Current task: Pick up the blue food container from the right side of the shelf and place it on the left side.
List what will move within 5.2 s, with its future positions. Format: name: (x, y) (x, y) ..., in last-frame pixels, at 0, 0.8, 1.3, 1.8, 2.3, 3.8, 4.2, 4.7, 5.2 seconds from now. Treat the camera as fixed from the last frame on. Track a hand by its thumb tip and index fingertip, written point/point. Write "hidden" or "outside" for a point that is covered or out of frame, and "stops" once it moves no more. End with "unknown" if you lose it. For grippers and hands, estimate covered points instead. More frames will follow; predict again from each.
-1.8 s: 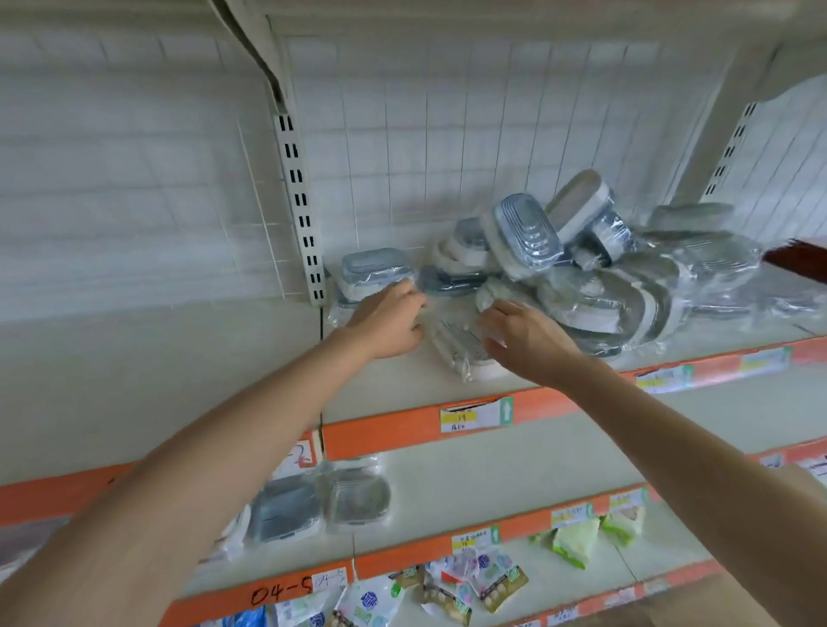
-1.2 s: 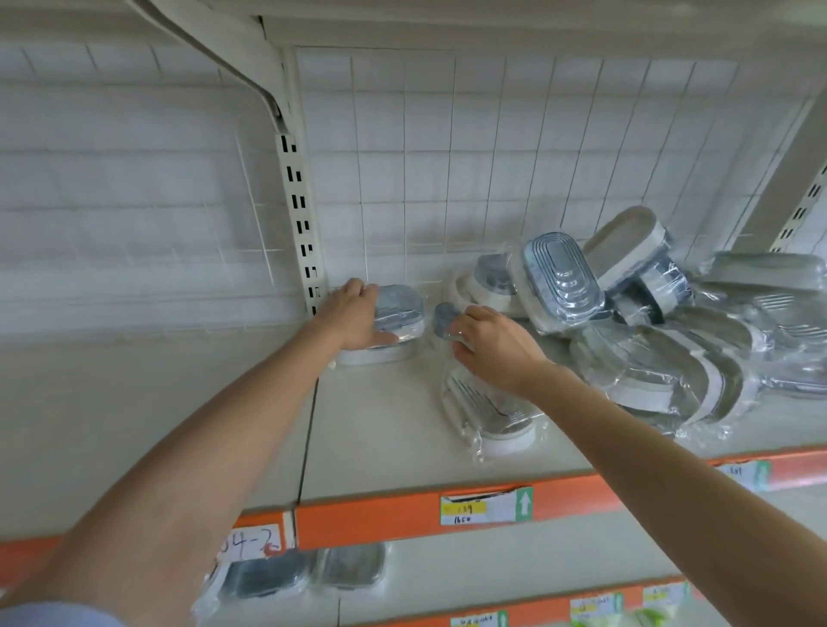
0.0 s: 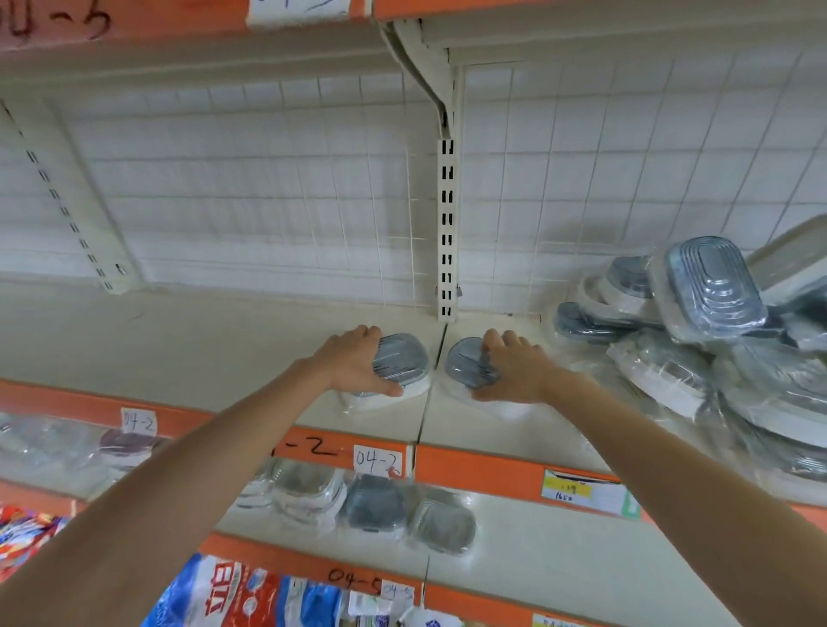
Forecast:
blue-lidded container: (392, 366) (263, 447) (283, 567) (385, 522) (387, 497) stops
blue-lidded container: (478, 367) (327, 460) (352, 599) (436, 544) (431, 515) (446, 515) stops
transparent-lidded container: (601, 408) (601, 408) (601, 408) (601, 408) (601, 408) (601, 408) (601, 408) (552, 384) (450, 380)
transparent-lidded container: (662, 372) (662, 372) (662, 372) (662, 372) (662, 372) (662, 372) (662, 372) (639, 382) (539, 394)
left hand: (402, 393)/(381, 346) (268, 496)/(248, 409) (276, 618)/(278, 516) (379, 554)/(381, 486) (378, 513)/(384, 478) (392, 483)/(387, 473) (592, 425)/(574, 394) (590, 400)/(551, 359) (457, 394)/(458, 362)
right hand: (470, 394)/(487, 349) (359, 490)/(357, 400) outside/(371, 532) (442, 569)/(452, 512) (436, 529)/(436, 497) (486, 532)/(471, 492) (683, 451)/(670, 404) (630, 410)/(617, 372) (567, 402)/(527, 361)

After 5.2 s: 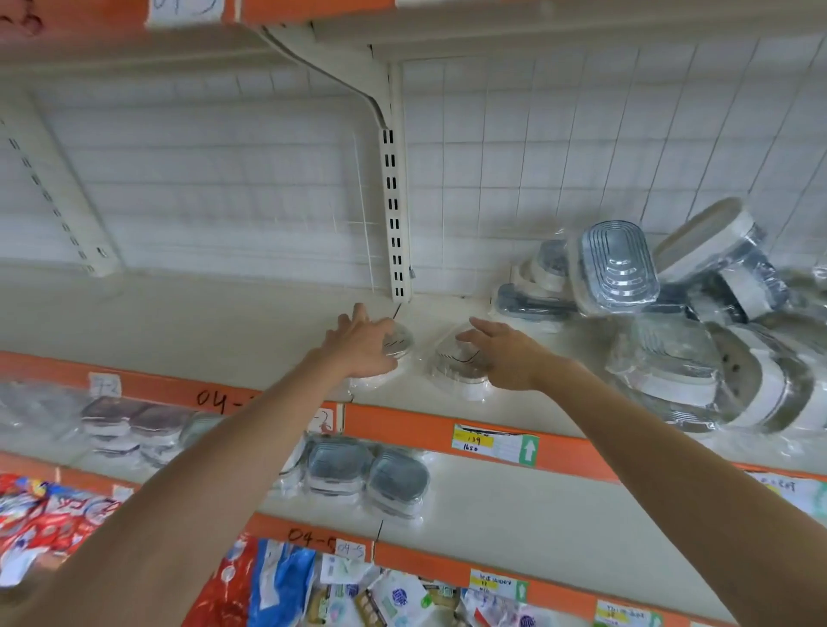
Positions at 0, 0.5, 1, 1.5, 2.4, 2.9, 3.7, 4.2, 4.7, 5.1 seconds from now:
transparent-lidded container: (385, 349) (354, 347) (318, 361) (246, 463) (302, 494) (354, 419) (334, 424) stops
transparent-lidded container: (464, 362) (441, 365) (396, 366) (324, 454) (366, 510) (398, 428) stops
left hand: (389, 361)/(394, 334) (361, 374)/(346, 310) (314, 396)/(305, 326) (239, 501)/(244, 419) (292, 516)/(316, 465) (351, 426)/(361, 395) (326, 466)/(338, 458) (247, 511)/(263, 495) (245, 451)/(261, 444) (389, 378)/(404, 363)
right hand: (487, 368)/(456, 333) (435, 387)/(449, 326) (396, 392)/(426, 339) (335, 500)/(359, 408) (365, 538)/(395, 475) (394, 438)/(418, 412) (365, 486)/(361, 475) (287, 517)/(285, 497) (308, 481)/(304, 459) (460, 404)/(456, 384)

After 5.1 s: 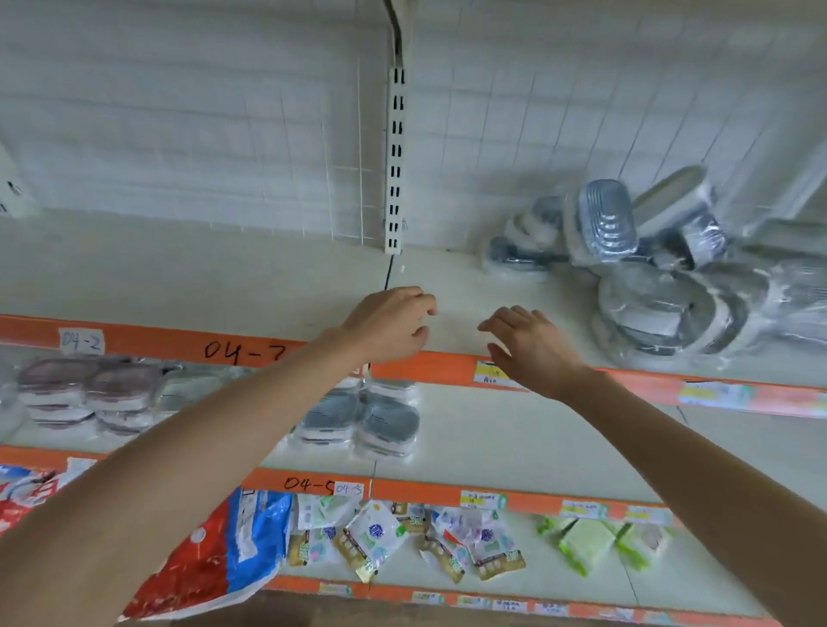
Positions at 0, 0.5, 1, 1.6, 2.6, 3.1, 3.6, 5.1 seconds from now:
blue-lidded container: (540, 222) (540, 222) (555, 217) (471, 238) (383, 304) (338, 329) (283, 449) (335, 394)
blue-lidded container: (602, 221) (601, 217) (613, 212) (542, 237) (462, 304) (418, 326) (350, 458) (391, 404)
left hand: (425, 319)/(434, 306) (533, 240)/(529, 225) (575, 238)/(547, 190) (482, 255)/(458, 200) (392, 337)/(365, 283) (332, 369)/(316, 291) (265, 498)/(260, 413) (330, 415)/(333, 383)
right hand: (490, 341)/(481, 324) (594, 227)/(626, 193) (591, 225)/(643, 197) (532, 259)/(558, 209) (459, 334)/(475, 283) (428, 364)/(435, 287) (364, 500)/(362, 420) (391, 426)/(387, 399)

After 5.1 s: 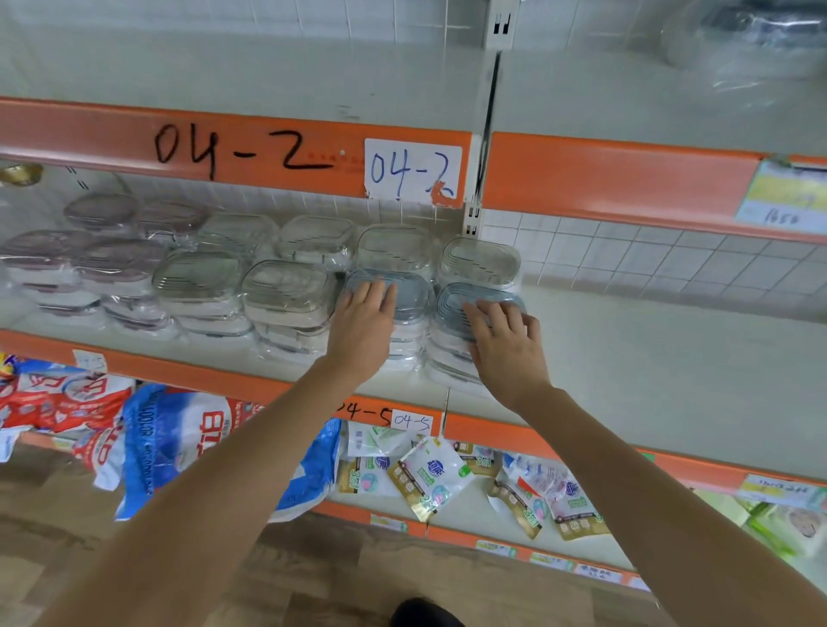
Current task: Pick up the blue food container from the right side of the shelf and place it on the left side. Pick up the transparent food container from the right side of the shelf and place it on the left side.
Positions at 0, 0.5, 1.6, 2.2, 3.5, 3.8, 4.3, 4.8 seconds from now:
transparent-lidded container: outside outside outside outside (748, 79) (773, 19) (738, 241) (637, 443)
transparent-lidded container: outside outside outside outside outside outside outside (795, 504)
left hand: (384, 321)/(390, 274) (382, 357)/(391, 314) outside/(825, 84) outside (823, 123)/(736, 10) (820, 90)/outside (754, 355)/(763, 120) (649, 515)/(637, 377)
right hand: (474, 342)/(470, 303) (476, 361)/(468, 321) outside outside outside outside outside (786, 557)/(787, 441)

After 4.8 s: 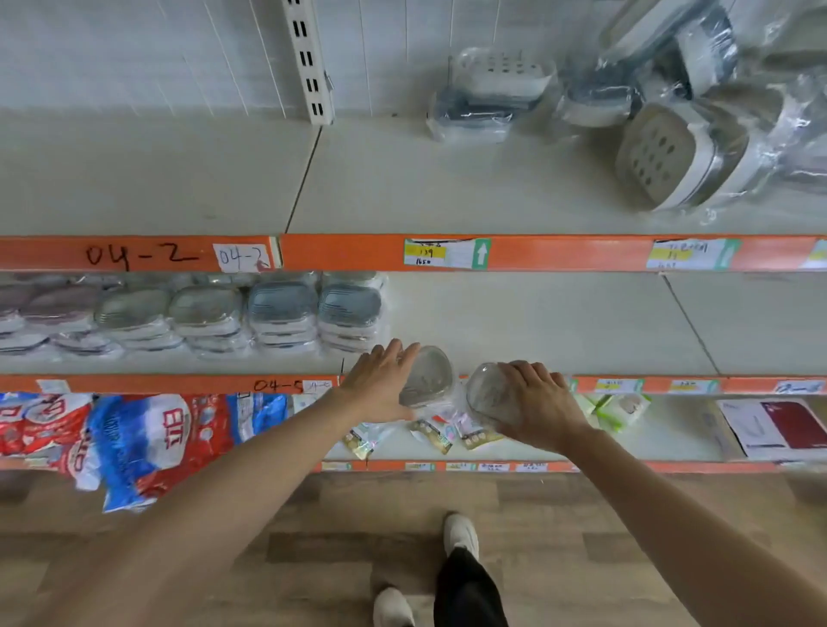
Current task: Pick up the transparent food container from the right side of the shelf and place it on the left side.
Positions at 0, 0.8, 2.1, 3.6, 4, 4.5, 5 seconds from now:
transparent-lidded container: (424, 376) (442, 359) (422, 303) stops
transparent-lidded container: (492, 393) (488, 358) (481, 302) (492, 304) stops
blue-lidded container: (474, 114) (474, 114) (474, 114) (474, 114) (474, 114) (465, 124) (402, 162)
blue-lidded container: (500, 76) (500, 76) (500, 76) (500, 76) (500, 76) (480, 84) (496, 149)
left hand: (419, 413)/(417, 340) (427, 380)/(433, 343) (417, 327)/(424, 293) (527, 184)/(530, 191) (456, 116)/(449, 96) (449, 132)/(438, 97) (397, 189)/(379, 150)
right hand: (484, 419)/(497, 361) (496, 375)/(494, 350) (484, 320)/(479, 297) (605, 188)/(583, 175) (535, 108)/(525, 68) (493, 119)/(494, 71) (498, 140)/(511, 134)

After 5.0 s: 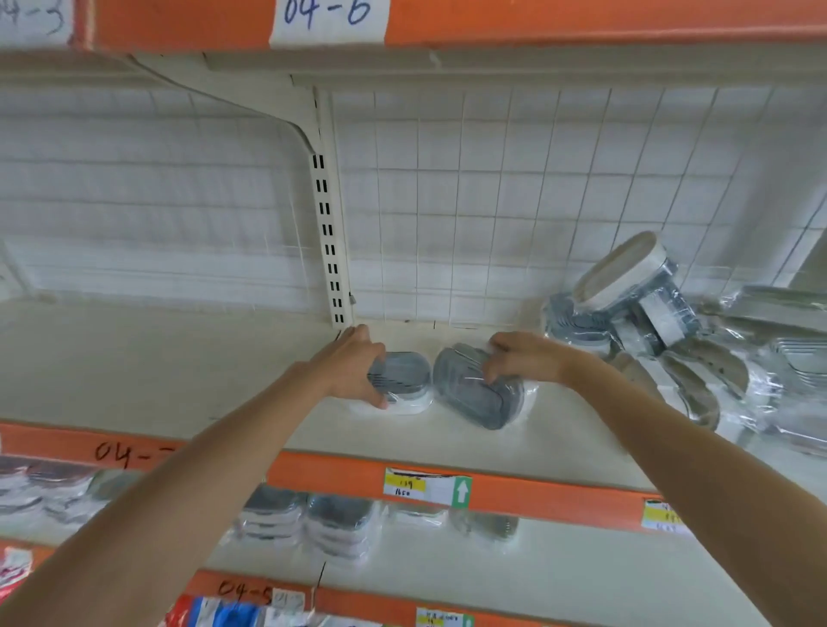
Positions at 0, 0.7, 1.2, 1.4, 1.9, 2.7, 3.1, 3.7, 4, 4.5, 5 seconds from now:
blue-lidded container: (398, 379) (387, 401) (379, 431) (394, 470) (410, 618) (427, 574) (416, 543) stops
blue-lidded container: (479, 384) (464, 401) (469, 421) (490, 485) (503, 624) (489, 597) (488, 557) (484, 550) stops
left hand: (390, 405)/(380, 366) (376, 439)/(375, 352) (376, 470)/(355, 387) (385, 518)/(375, 423) outside/(405, 568) (411, 598)/(421, 554) (406, 573)/(414, 534) (411, 586)/(417, 564) (416, 614)/(407, 608) (457, 570)/(441, 572) (569, 420)/(585, 415)
right hand: (480, 379)/(495, 370) (444, 441)/(474, 368) (470, 479)/(499, 378) (498, 563)/(524, 446) outside/(517, 571) outside/(497, 570) (494, 593)/(487, 553) (493, 601)/(482, 563) (503, 613)/(488, 588) (579, 578)/(550, 547) (709, 443)/(672, 417)

